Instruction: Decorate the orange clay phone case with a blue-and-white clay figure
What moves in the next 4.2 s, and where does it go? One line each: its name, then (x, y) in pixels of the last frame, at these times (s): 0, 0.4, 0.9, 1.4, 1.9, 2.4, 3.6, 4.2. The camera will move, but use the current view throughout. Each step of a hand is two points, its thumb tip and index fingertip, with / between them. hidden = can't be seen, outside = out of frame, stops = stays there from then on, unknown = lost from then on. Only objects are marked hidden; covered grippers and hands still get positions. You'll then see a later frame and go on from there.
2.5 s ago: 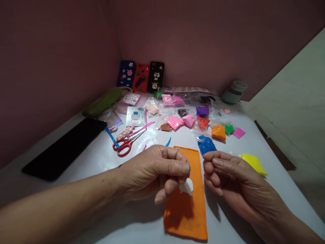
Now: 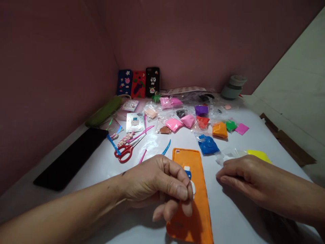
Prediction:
thin brown clay strip: (189, 184) (188, 188) (189, 190) (192, 186) (194, 198) (192, 195) (199, 191) (195, 192)
left hand: (190, 195)/(190, 198) (190, 201)/(186, 197) (188, 194)/(197, 204) (190, 194)/(195, 201) (193, 208)/(194, 220) (192, 200)/(197, 208) (198, 194)/(195, 197) (196, 186)/(193, 195)
right hand: (219, 178)/(229, 194) (220, 182)/(241, 193) (227, 180)/(229, 192) (214, 172)/(208, 173) (191, 209)/(180, 215) (194, 196)/(194, 211) (196, 175)/(205, 207) (195, 190)/(197, 198)

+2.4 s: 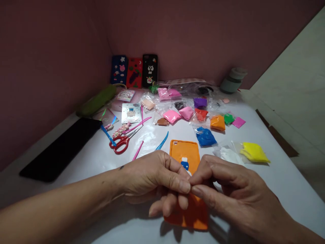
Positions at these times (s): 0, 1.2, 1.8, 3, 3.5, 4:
thin brown clay strip: (190, 184) (196, 181) (192, 182) (194, 174) stops
left hand: (190, 189)/(194, 196) (195, 183)/(192, 186) (194, 176)/(191, 184) (196, 179)/(196, 178) (197, 176)/(196, 176) (190, 161)/(196, 175)
right hand: (192, 185)/(192, 199) (195, 165)/(202, 195) (193, 180)/(194, 187) (192, 165)/(200, 194) (192, 162)/(195, 192) (194, 172)/(203, 193)

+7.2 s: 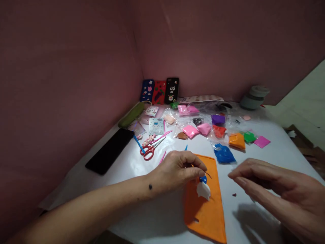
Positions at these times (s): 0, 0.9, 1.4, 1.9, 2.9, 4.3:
thin brown clay strip: (208, 174) (207, 165) (209, 168) (208, 171) stops
left hand: (206, 173)/(208, 176) (201, 164)/(205, 166) (202, 166)/(206, 169) (206, 172)/(205, 171) (205, 172)/(205, 171) (204, 168)/(209, 172)
right hand: (236, 181)/(235, 183) (216, 170)/(213, 168) (217, 168)/(210, 167) (216, 170)/(212, 173) (214, 173)/(211, 172) (216, 173)/(211, 179)

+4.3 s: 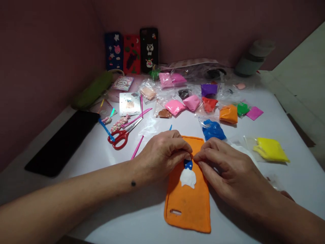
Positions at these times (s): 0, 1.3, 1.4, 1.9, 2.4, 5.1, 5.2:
blue plastic sculpting tool: (171, 127) (171, 127) (171, 127) (171, 127) (171, 127) hidden (161, 138)

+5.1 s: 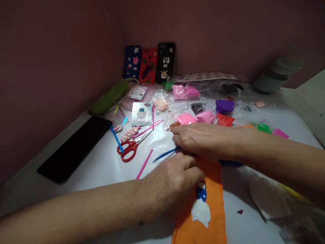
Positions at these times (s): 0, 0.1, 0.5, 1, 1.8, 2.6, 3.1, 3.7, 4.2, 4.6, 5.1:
blue plastic sculpting tool: hidden (171, 152) (199, 124) (280, 186) (246, 165) (242, 175) stops
left hand: (201, 178)/(204, 183) (201, 178)/(204, 184) (198, 176)/(206, 182) (197, 175)/(205, 182) (197, 176)/(206, 181) (196, 177)/(204, 181) (196, 176)/(204, 180) (194, 175)/(204, 179) (196, 175)/(204, 179) (200, 177)/(205, 177) (201, 178)/(204, 178)

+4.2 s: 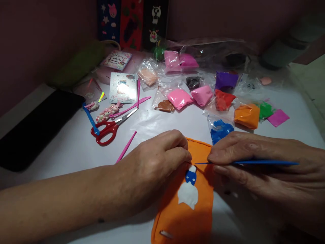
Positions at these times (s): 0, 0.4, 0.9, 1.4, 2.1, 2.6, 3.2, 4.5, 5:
left hand: (183, 161)/(192, 165) (188, 163)/(194, 162) (189, 164)/(193, 163) (191, 164)/(192, 166) (191, 163)/(190, 169) (192, 163)/(191, 171) (192, 163)/(193, 171) (185, 158)/(191, 163) (189, 159)/(188, 167)
right hand: (211, 163)/(219, 170) (214, 161)/(221, 169) (213, 161)/(217, 169) (213, 164)/(218, 171) (212, 162)/(213, 168) (213, 163)/(213, 170) (212, 163)/(214, 171) (212, 166)/(215, 172) (216, 168)/(219, 176)

